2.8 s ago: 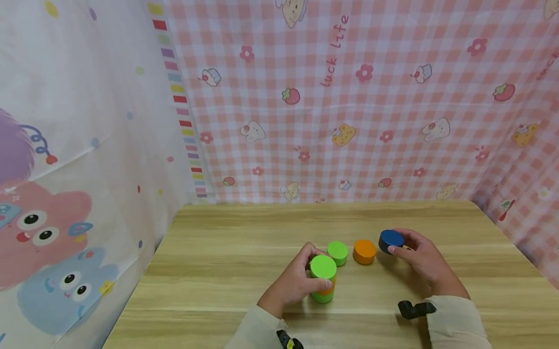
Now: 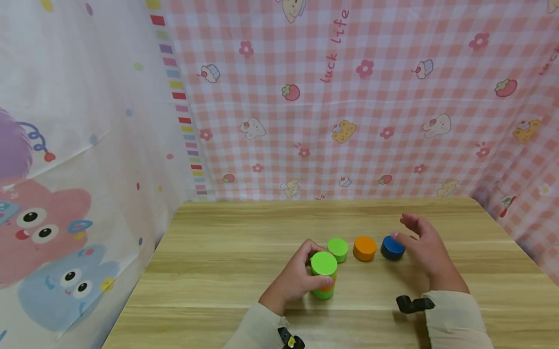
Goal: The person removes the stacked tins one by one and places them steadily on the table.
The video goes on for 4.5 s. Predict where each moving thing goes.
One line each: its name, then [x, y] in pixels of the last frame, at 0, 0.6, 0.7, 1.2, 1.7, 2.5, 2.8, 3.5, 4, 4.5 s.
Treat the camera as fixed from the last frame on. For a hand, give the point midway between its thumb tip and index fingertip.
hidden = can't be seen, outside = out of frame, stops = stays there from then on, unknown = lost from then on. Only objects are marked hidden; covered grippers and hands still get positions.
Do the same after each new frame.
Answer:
green round tin: [324, 266] [324, 266] [324, 266] [324, 266] [324, 266] [325, 266] [325, 266] [326, 265] [330, 262] [334, 260]
right hand: [390, 219] [376, 212] [372, 215] [354, 226] [333, 241] [320, 261] [319, 262] [318, 262] [323, 258] [327, 255]

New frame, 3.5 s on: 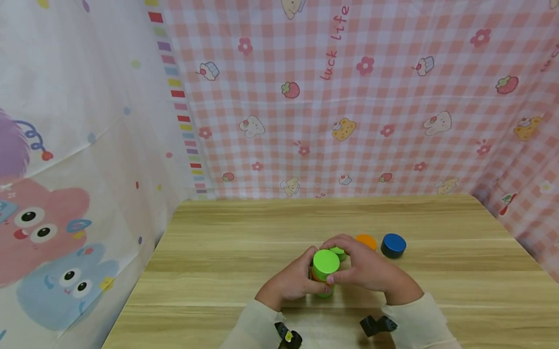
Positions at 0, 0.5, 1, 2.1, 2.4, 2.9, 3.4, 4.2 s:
green round tin: [327, 264] [330, 261] [334, 258] [340, 253] [341, 252] [345, 251] [349, 249] [354, 246]
right hand: [319, 260] [323, 256] [327, 253] [333, 249] [334, 248] [337, 246] [341, 243] [346, 241]

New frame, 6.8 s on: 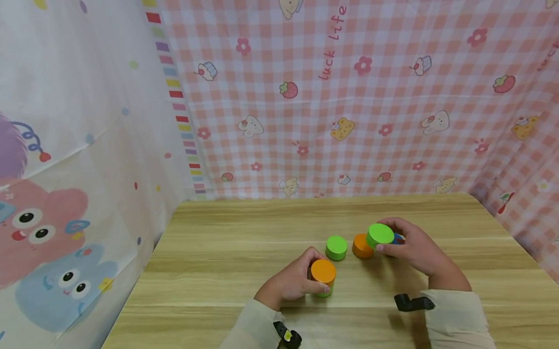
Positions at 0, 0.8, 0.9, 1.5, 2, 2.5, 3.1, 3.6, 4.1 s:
green round tin: [380, 237] [389, 235] [390, 235] [399, 233] [408, 233] [419, 233] [422, 239] stops
right hand: [370, 231] [378, 230] [379, 230] [389, 228] [398, 227] [409, 227] [414, 233] [413, 236] [415, 232]

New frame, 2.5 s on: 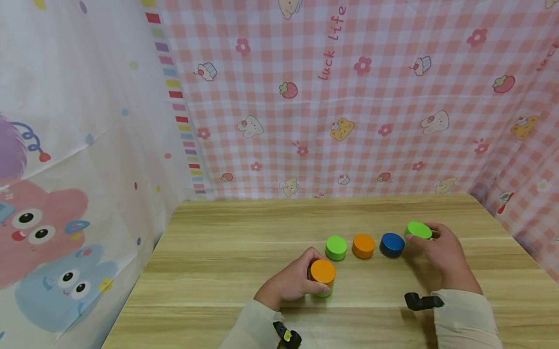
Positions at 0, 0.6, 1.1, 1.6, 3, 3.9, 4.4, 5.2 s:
right hand: [409, 227] [414, 233] [412, 236] [415, 232] [363, 219] [336, 239] [326, 253] [318, 267]

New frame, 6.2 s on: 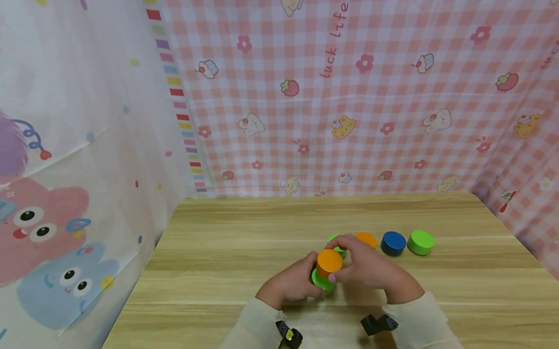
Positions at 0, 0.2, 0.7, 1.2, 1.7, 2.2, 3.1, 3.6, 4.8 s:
orange round tin: [329, 264] [334, 258] [345, 250] [356, 242] [369, 237] [379, 234] [396, 230] [410, 228] [452, 233]
right hand: [324, 260] [328, 254] [338, 245] [348, 238] [360, 233] [369, 229] [387, 225] [401, 222] [447, 226]

